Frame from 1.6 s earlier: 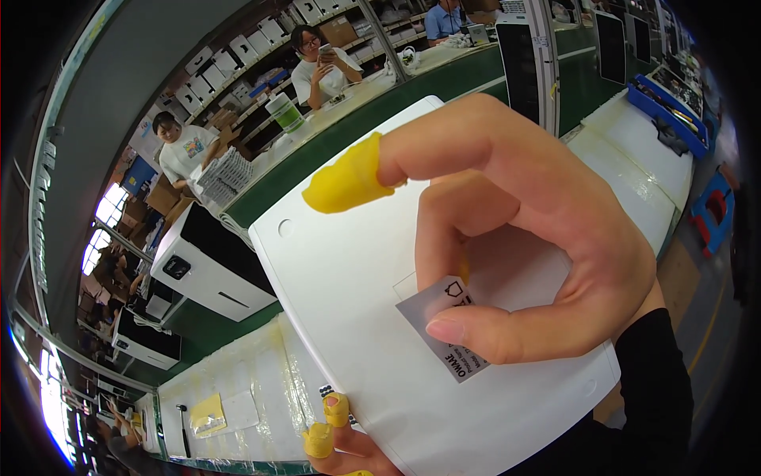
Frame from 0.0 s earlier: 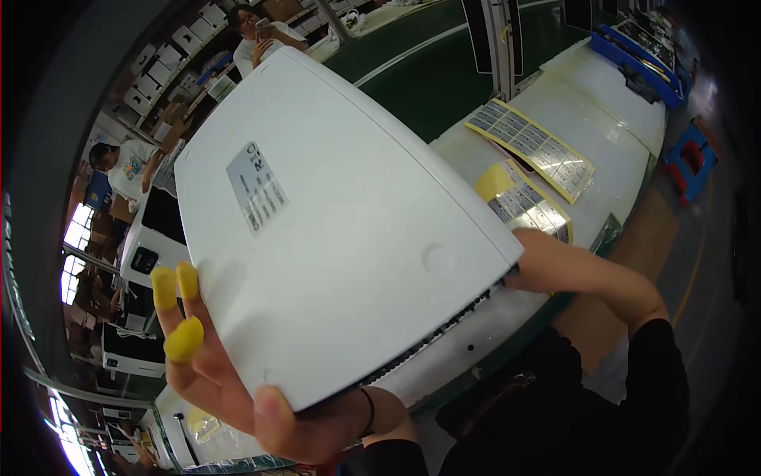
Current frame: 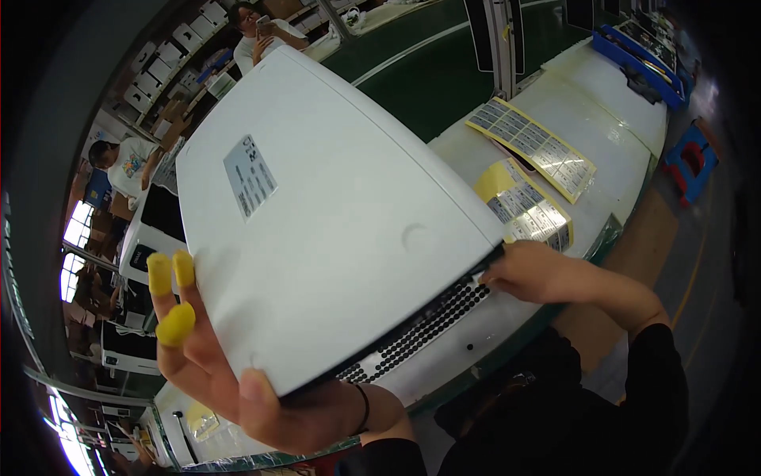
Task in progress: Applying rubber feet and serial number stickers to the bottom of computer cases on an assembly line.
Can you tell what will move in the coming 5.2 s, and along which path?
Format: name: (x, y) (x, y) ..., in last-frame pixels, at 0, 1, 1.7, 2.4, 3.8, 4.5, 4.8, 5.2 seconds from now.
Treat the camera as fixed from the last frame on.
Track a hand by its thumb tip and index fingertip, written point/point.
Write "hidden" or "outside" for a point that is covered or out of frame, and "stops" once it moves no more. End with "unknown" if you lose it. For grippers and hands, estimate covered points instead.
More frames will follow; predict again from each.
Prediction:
white appliance case with black grille: (339, 226) (291, 220) stops
silver serial number sticker: (250, 177) (220, 169) stops
round black rubber foot: hidden hidden (437, 174) (292, 170) (309, 196) (323, 198) stops
left hand: (233, 363)/(158, 306) (367, 380)/(362, 367) (353, 379)/(342, 369) (297, 375)/(262, 363) (186, 303)/(165, 289) (175, 366)/(149, 355) (153, 363)/(121, 349) (148, 246)/(103, 235)
right hand: (493, 284)/(486, 281) (487, 304)/(468, 293) (442, 184)/(438, 169) (288, 166)/(266, 143) (336, 196)/(328, 174) (250, 88)/(258, 77) (247, 87)/(257, 79) (239, 93)/(238, 82)

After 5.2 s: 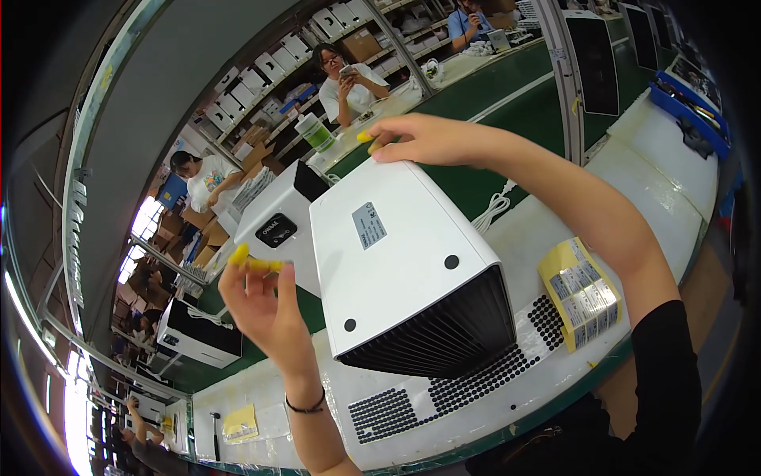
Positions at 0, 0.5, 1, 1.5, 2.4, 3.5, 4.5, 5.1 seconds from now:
white appliance case with black grille: (410, 268) (410, 268) (410, 268) (419, 267) (468, 201) (453, 110) stops
white appliance case with black grille: (281, 224) (281, 224) (281, 224) (281, 224) (281, 224) (353, 203) (406, 281) (365, 293)
silver serial number sticker: (369, 225) (369, 225) (369, 225) (376, 226) (421, 102) (427, 49) stops
round black rubber foot: (452, 262) (452, 262) (452, 262) (455, 261) (481, 82) hidden hidden hidden
round black rubber foot: (350, 324) (350, 324) (350, 324) (359, 323) (415, 113) hidden hidden hidden
left hand: (287, 271)/(242, 252) (320, 202)/(301, 171) (315, 220)/(308, 189) (326, 198)/(322, 180) (313, 320)/(304, 293) (281, 187)/(275, 202) (345, 304)/(345, 284) (422, 382)/(333, 366)
right hand: (378, 161)/(369, 146) (379, 162)/(374, 155) (379, 162)/(377, 157) (441, 160)/(432, 152) (491, 79)/(473, 81) (450, 142)/(457, 122) (458, 210)/(437, 234) (401, 215)/(385, 223)

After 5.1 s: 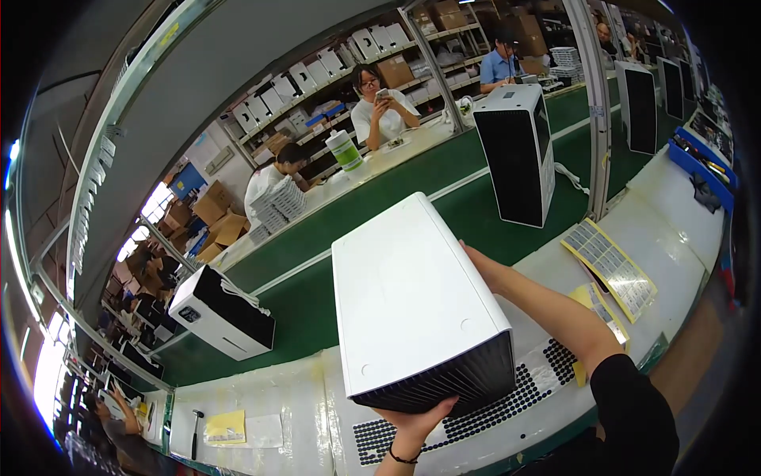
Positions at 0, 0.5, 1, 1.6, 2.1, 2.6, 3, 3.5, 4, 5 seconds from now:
white appliance case with black grille: (419, 307) (434, 315) (434, 315) (434, 315) (434, 315) (434, 315) (434, 315) (434, 315) (434, 315) (450, 389)
silver serial number sticker: hidden hidden hidden (585, 320) (602, 340) (598, 332) (597, 328) (631, 307) (612, 274) (438, 375)
yellow sheet of silver stickers: (598, 321) (598, 321) (591, 337) (592, 345) (606, 345) (597, 350) (591, 353) (595, 325) (598, 345) (598, 345)
left hand: (457, 398)/(369, 378) (466, 426)/(419, 435) (581, 339)/(564, 309) (587, 325)/(579, 301) (588, 344)/(595, 310) (590, 337)/(589, 314) (590, 333)/(590, 314) (584, 283)/(567, 271) (440, 408)/(408, 390) outside/(388, 475)
right hand: (451, 239)/(429, 245) (528, 256)/(523, 240) (602, 309)/(613, 284) (599, 338)/(606, 304) (594, 348)/(628, 305) (601, 338)/(610, 322) (600, 340)/(605, 326) (644, 312)/(650, 308) (622, 264)/(626, 230) (443, 372)/(395, 297)

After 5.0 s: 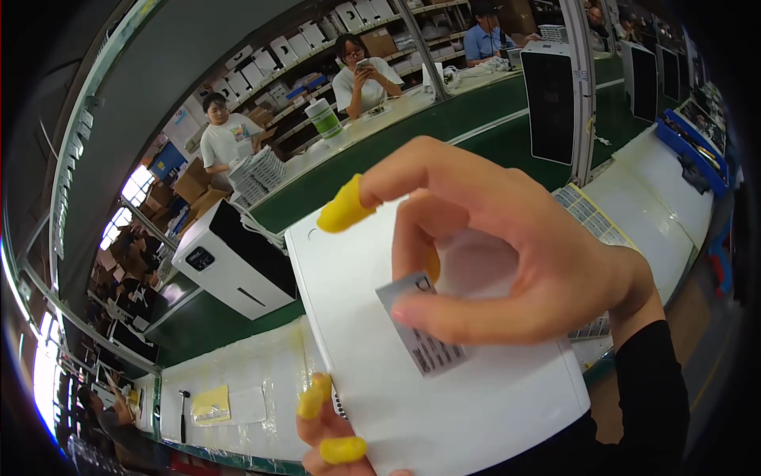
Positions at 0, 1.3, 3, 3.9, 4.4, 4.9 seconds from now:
white appliance case with black grille: (434, 345) (432, 321) (384, 273) stops
silver serial number sticker: (420, 324) (432, 353) (341, 226) stops
left hand: (405, 453)/(369, 442) outside/(347, 461) (360, 385)/(337, 368) (413, 392)/(408, 384) (406, 387)/(401, 377) (348, 380)/(319, 362)
right hand: (423, 305)/(362, 209) (426, 327)/(376, 258) (508, 347)/(497, 339) (505, 341)/(502, 334) (504, 333)/(504, 326) (459, 257)/(463, 227)

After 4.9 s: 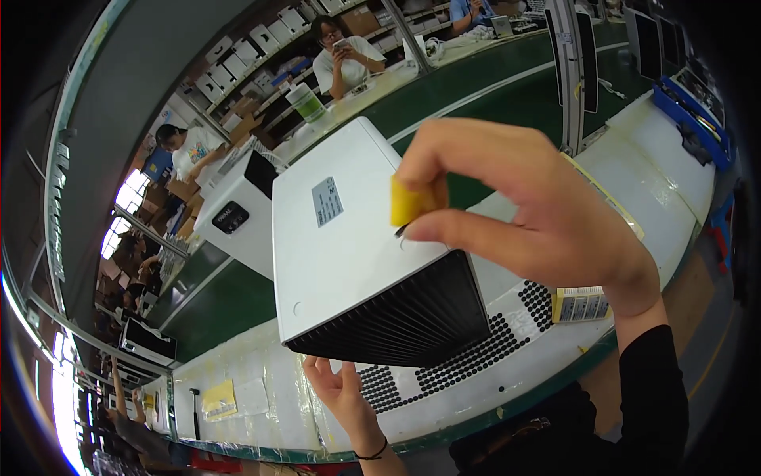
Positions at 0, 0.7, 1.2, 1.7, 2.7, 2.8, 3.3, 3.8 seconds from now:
round black rubber foot: (401, 231) (395, 250) hidden hidden (407, 264) stops
round black rubber foot: hidden (267, 356) (297, 315) (305, 317) stops
left hand: (350, 361)/(321, 345) (255, 357)/(192, 339) (282, 327)/(241, 301) (285, 332)/(262, 320) (214, 295)/(184, 277) (237, 267)/(198, 245) (272, 189)/(250, 176) (275, 196)/(258, 178)
right hand: (429, 240)/(430, 210) (422, 260)/(428, 257) (410, 279)/(416, 279) (417, 280)/(427, 277) (353, 142)/(357, 137) (354, 141)/(352, 132) (339, 144)/(336, 141) (338, 143)/(337, 140)

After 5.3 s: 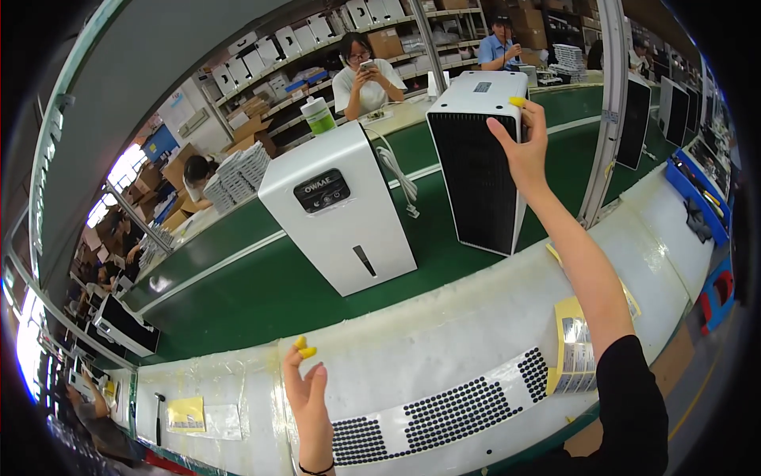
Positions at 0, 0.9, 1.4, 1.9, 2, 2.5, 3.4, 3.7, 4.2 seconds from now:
white appliance case with black grille: (478, 161) (465, 173) (452, 216) (479, 193) (489, 178) (513, 142) (520, 142) (510, 148) (509, 146)
white appliance case with black grille: (339, 211) (339, 211) (339, 211) (339, 211) (339, 211) (339, 211) (398, 187) (405, 184) (412, 181)
silver serial number sticker: (482, 87) (456, 153) (440, 214) (478, 187) (486, 165) (509, 95) (519, 91) (506, 88) (507, 84)
round black rubber foot: (498, 106) (480, 237) (469, 304) (508, 270) (511, 251) (529, 128) hidden hidden hidden
round black rubber foot: (444, 104) hidden hidden hidden hidden hidden (501, 118) (513, 109) (513, 100)
round black rubber foot: (512, 75) (495, 101) (482, 146) (518, 125) (522, 110) (533, 74) hidden hidden hidden
round black rubber foot: (468, 74) (439, 101) (413, 143) (458, 120) (465, 107) (496, 72) hidden hidden hidden
left hand: (320, 372)/(305, 349) (467, 155)/(438, 123) (485, 193)/(445, 152) (502, 180)/(463, 140) (508, 160)/(472, 125) (497, 106)/(482, 90) (332, 146)/(307, 148) (340, 145)/(316, 144) (352, 141)/(328, 145)
right hand: (489, 124)/(509, 105) (482, 249)/(510, 199) (518, 150)/(509, 169) (535, 138)/(540, 125) (549, 134)/(555, 125) (532, 151)/(546, 113) (555, 110)/(556, 97) (552, 96)/(544, 88) (533, 107)/(534, 97)

